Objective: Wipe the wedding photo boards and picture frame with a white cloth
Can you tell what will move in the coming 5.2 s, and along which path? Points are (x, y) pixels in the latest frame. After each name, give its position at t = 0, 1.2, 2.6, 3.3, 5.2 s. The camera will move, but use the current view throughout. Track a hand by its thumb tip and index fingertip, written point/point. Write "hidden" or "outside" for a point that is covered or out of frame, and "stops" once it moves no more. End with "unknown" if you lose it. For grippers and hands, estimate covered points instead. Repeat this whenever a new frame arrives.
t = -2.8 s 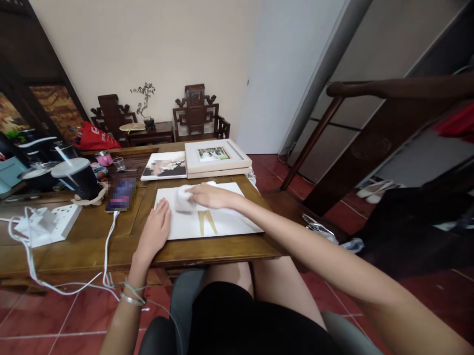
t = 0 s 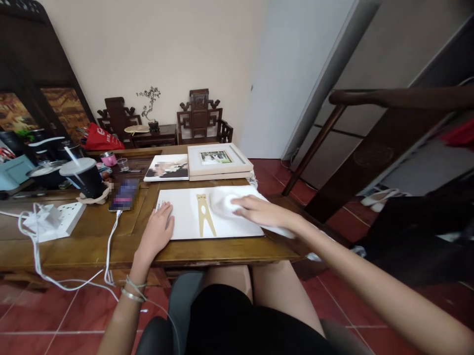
white cloth: hidden (246, 202) (251, 175) (245, 225) (245, 225)
dark wedding photo board with white back and gold stand: (208, 211) (209, 203) (168, 224) (157, 213) (164, 180)
left hand: (172, 217)/(175, 207) (159, 203)/(155, 194) (144, 252)/(140, 237) (143, 234)/(140, 223) (164, 177)/(164, 175)

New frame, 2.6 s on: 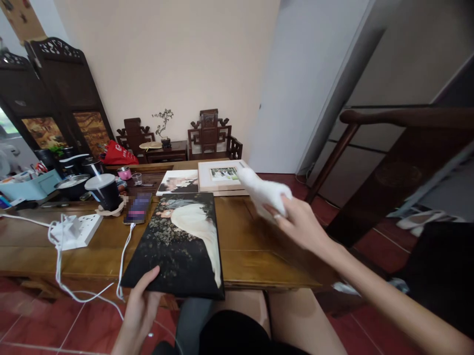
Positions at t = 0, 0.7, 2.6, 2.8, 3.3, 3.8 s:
white cloth: (263, 193) (259, 246) stops
dark wedding photo board with white back and gold stand: (180, 240) (170, 228) (176, 195) (175, 195) (180, 194) hidden
left hand: (157, 267)/(154, 251) (156, 249)/(154, 237) (177, 192)/(176, 190) (177, 189)/(176, 190) (177, 188)/(175, 192) (187, 186)/(185, 187)
right hand: (268, 214)/(265, 214) (203, 196)/(202, 197) (179, 192)/(177, 187) (179, 192)/(177, 187) (189, 179)/(187, 174) (250, 175)/(255, 176)

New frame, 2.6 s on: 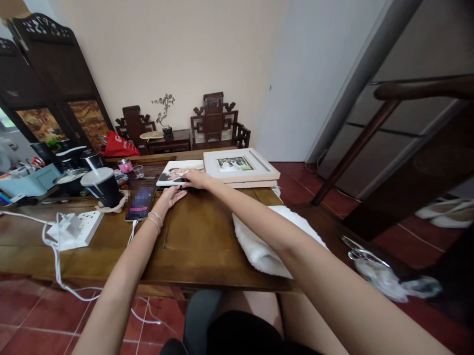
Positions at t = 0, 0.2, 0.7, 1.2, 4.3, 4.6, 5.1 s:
white cloth: (273, 243) (273, 243) (273, 243) (273, 243) (286, 233) (344, 227) (322, 181)
light wooden frame with garden wedding photo: (236, 164) (236, 164) (236, 164) (238, 163) hidden (193, 235) (231, 233)
left hand: (181, 186)/(180, 183) (181, 182)/(180, 183) (181, 182)/(179, 185) (192, 178)/(190, 180) unknown
right hand: (184, 186)/(181, 180) (184, 186)/(181, 180) (194, 171)/(191, 166) (262, 165)/(268, 166) (270, 247)/(273, 251) (361, 195)/(352, 201) (339, 205)/(338, 210)

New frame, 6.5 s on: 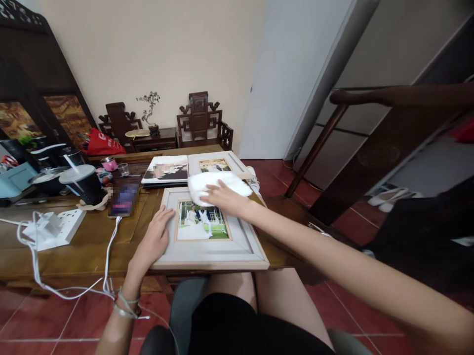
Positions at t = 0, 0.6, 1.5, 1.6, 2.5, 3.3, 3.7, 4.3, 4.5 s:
white cloth: (216, 186) (255, 214) (241, 230) (216, 230) (235, 232) (195, 185) (236, 186) (236, 187) (239, 193)
left hand: (165, 227)/(177, 212) (173, 221)/(176, 207) (176, 217)/(177, 209) (175, 218)/(176, 207) (176, 219)/(177, 207) (176, 219)/(177, 208) (170, 220)/(177, 208) (176, 220)/(178, 207) (175, 219)/(178, 206)
right hand: (220, 198)/(200, 200) (268, 233)/(237, 233) (243, 258)/(215, 257) (215, 263)/(195, 259) (230, 264)/(211, 261) (194, 197)/(187, 200) (245, 198)/(235, 205) (245, 202)/(228, 203) (248, 208)/(231, 211)

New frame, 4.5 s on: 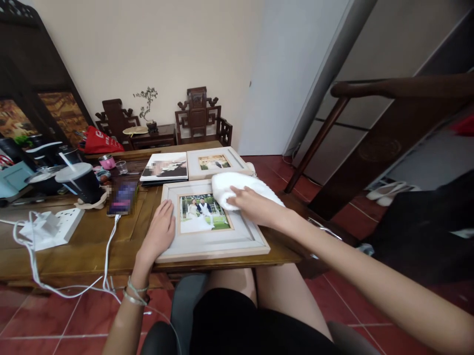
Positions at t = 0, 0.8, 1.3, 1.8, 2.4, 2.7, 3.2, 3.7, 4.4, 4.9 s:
white cloth: (238, 189) (215, 231) (238, 187) (248, 222) (224, 180) (234, 215) (218, 181) (229, 226) (203, 200) (198, 191)
left hand: (174, 217)/(177, 204) (173, 217)/(176, 205) (173, 217)/(176, 205) (174, 217)/(176, 205) (174, 216)/(177, 204) (174, 217)/(176, 204) (174, 217)/(177, 205) (174, 217)/(176, 205) (174, 217)/(175, 205) (177, 212)/(174, 194)
right hand: (248, 204)/(230, 207) (211, 265)/(196, 260) (243, 204)/(228, 202) (248, 246)/(232, 250) (223, 195)/(208, 194) (241, 237)/(222, 243) (218, 200)/(200, 194) (234, 252)/(215, 257) (200, 218)/(185, 216) (196, 208)/(182, 207)

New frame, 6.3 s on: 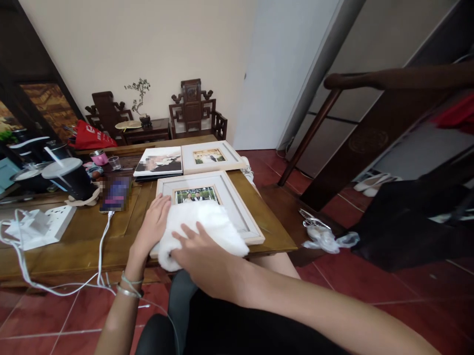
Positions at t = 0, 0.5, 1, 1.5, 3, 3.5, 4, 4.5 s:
white cloth: (200, 228) (217, 224) (263, 215) (204, 161) (238, 177) (267, 219) (244, 188) (253, 206)
left hand: (169, 203)/(174, 197) (169, 209)/(173, 199) (176, 210)/(174, 199) stops
right hand: (191, 265)/(179, 260) (215, 255)/(199, 258) (268, 242)/(245, 244) (205, 179)/(195, 179) (240, 189)/(230, 194) (275, 243)/(255, 250) (249, 202)/(234, 207) (265, 229)/(242, 230)

